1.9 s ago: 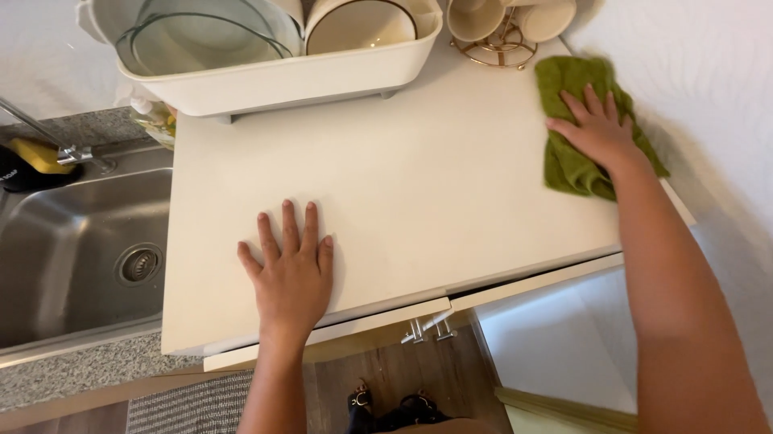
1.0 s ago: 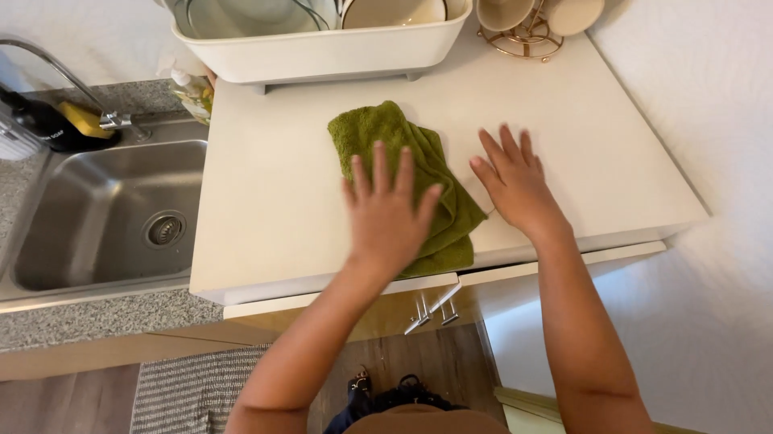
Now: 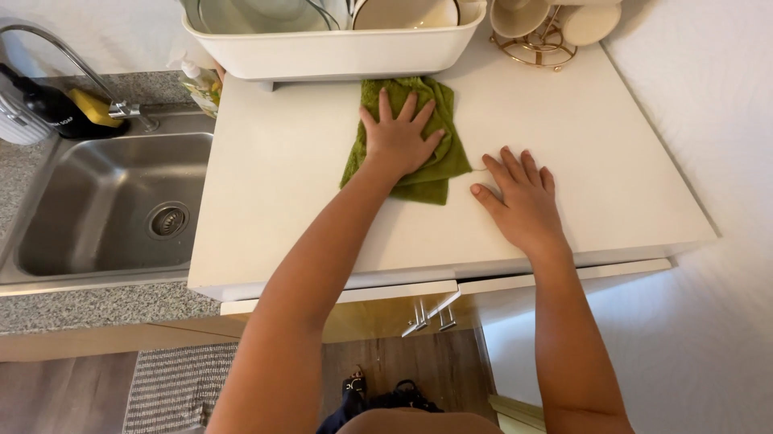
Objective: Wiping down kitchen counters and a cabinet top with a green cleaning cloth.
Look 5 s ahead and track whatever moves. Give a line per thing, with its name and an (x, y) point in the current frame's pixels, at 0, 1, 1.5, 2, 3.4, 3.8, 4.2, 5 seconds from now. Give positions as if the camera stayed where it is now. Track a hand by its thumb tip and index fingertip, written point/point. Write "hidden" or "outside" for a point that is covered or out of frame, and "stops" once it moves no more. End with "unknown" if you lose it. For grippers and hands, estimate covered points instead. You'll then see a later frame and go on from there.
green cleaning cloth: (406, 140) (413, 212) (241, 228) (438, 220) (467, 228) (569, 184) (422, 175) (610, 106)
left hand: (441, 131)/(430, 104) (463, 269)/(450, 208) (302, 295)/(272, 223) (484, 285)/(466, 209) (358, 212)/(342, 180) (359, 213)/(343, 179) stops
right hand: (473, 185)/(486, 161) (489, 192)/(486, 159) (466, 188)/(484, 160) (495, 175)/(502, 154) (413, 307)/(422, 211) (524, 167)/(544, 136) (382, 186)/(371, 142) (568, 84)/(586, 66)

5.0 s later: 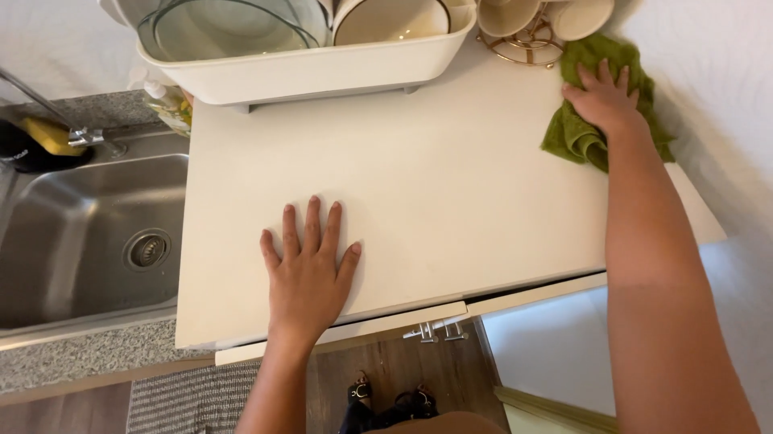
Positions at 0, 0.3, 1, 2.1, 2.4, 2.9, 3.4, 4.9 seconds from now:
green cleaning cloth: (608, 104) (618, 123) (514, 216) (492, 145) (628, 145) (492, 229) (495, 149) (492, 270)
left hand: (357, 248)/(335, 206) (356, 247)/(334, 204) (354, 242)/(334, 205) (357, 247)/(335, 203) (358, 245)/(335, 202) (352, 249)/(338, 211) (270, 256)/(239, 218) (150, 348)/(161, 295)
right hand: (563, 84)/(579, 63) (573, 103)/(587, 82) (461, 220)/(455, 180) (443, 143)/(443, 109) (580, 130)/(598, 102) (446, 243)/(434, 195) (442, 139)/(464, 111) (447, 324)/(469, 294)

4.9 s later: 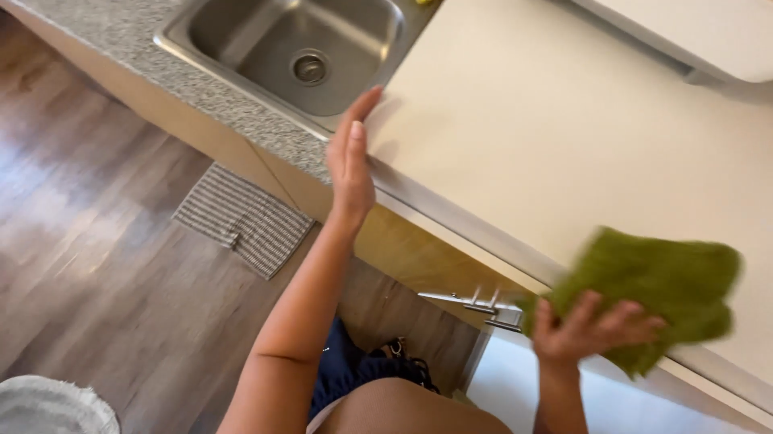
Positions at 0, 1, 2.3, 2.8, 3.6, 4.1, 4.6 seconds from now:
green cleaning cloth: (640, 295) (492, 275) (681, 388) (584, 323) (626, 352) (676, 378) (536, 296)
left hand: (357, 124)/(377, 93) (324, 154)/(346, 129) (481, 263)/(486, 226) (467, 245)/(478, 219) (503, 295)/(531, 281) (501, 296)/(532, 284) (492, 296)/(507, 284)
right hand: (542, 306)/(598, 298) (432, 256)/(447, 245) (628, 359)/(677, 371) (529, 302)/(584, 314) (549, 312)/(600, 331) (622, 347)/(671, 365) (510, 283)/(524, 293)

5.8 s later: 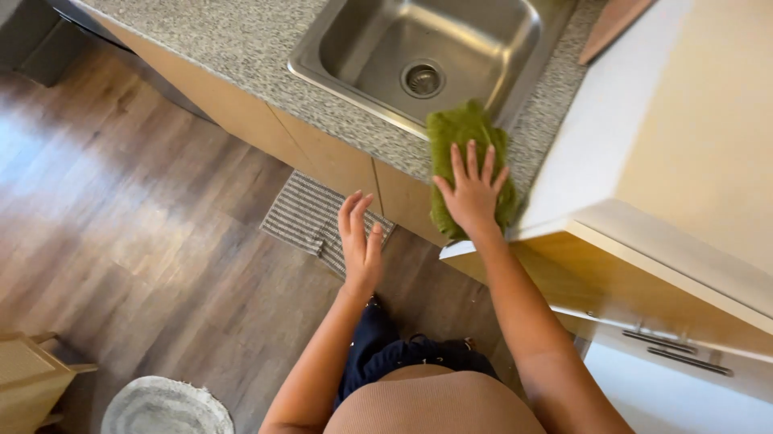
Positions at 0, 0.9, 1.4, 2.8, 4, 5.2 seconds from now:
green cleaning cloth: (470, 169) (301, 84) (356, 96) (453, 138) (338, 89) (521, 90)
left hand: (377, 223)/(371, 196) (273, 104)/(271, 88) (247, 40)/(241, 18) (306, 57)/(304, 34) (313, 64)/(310, 41) (299, 63)/(297, 37)
right hand: (437, 176)/(453, 145) (283, 120)/(269, 81) (333, 113)/(339, 76) (424, 136)/(461, 121) (306, 103)/(325, 65) (496, 81)/(537, 68)

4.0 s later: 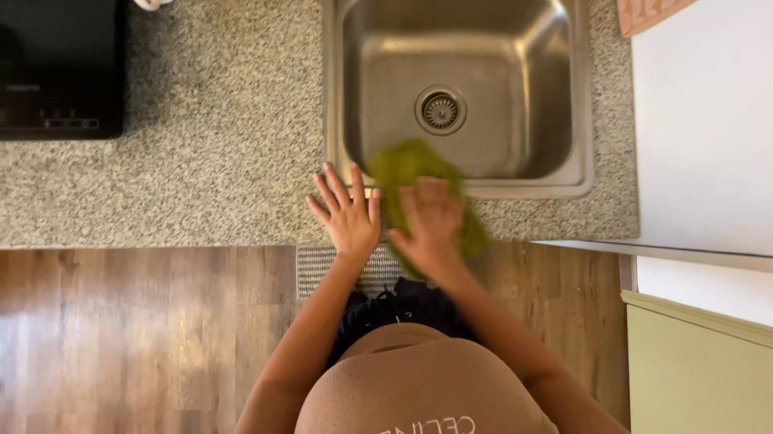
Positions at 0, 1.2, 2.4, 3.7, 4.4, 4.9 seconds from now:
green cleaning cloth: (423, 205) (603, 108) (257, 198) (298, 61) (269, 56) (262, 131)
left hand: (376, 190)/(353, 164) (360, 196)/(338, 167) (249, 208)/(223, 179) (248, 200)/(230, 172) (195, 178)/(165, 153) (184, 184)/(154, 156)
right hand: (389, 231)/(399, 190) (570, 108)/(607, 75) (247, 231)/(227, 195) (270, 79)/(276, 35) (240, 75)/(245, 27) (235, 149)/(231, 103)

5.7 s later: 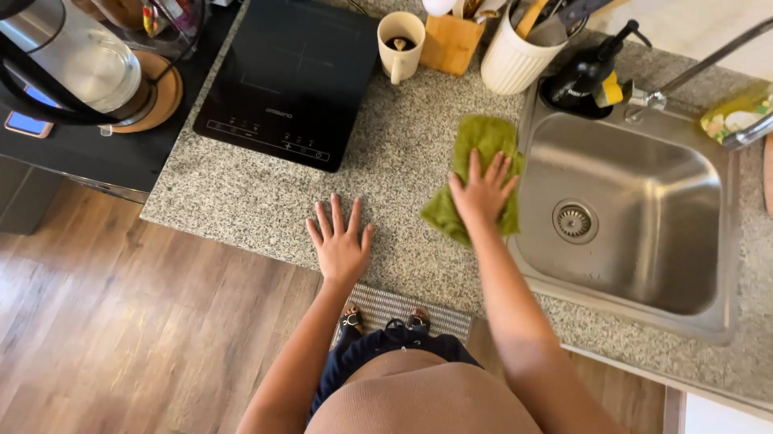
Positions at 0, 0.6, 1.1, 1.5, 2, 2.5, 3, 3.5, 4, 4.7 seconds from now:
green cleaning cloth: (479, 178) (489, 147) (442, 268) (449, 250) (366, 236) (196, 193) (350, 243) (189, 192) (360, 254) (280, 213)
left hand: (373, 225)/(358, 198) (367, 225)/(347, 199) (366, 223)/(348, 199) (362, 242)/(351, 219) (379, 249)/(371, 220) (218, 184)/(193, 161) (380, 251)/(373, 220) (208, 180)/(182, 162) (388, 267)/(386, 235) (303, 208)/(285, 179)
right hand: (450, 177)/(474, 149) (459, 148)/(479, 121) (411, 287)/(411, 249) (418, 252)/(437, 220) (405, 248)/(422, 223) (397, 251)/(412, 222) stops

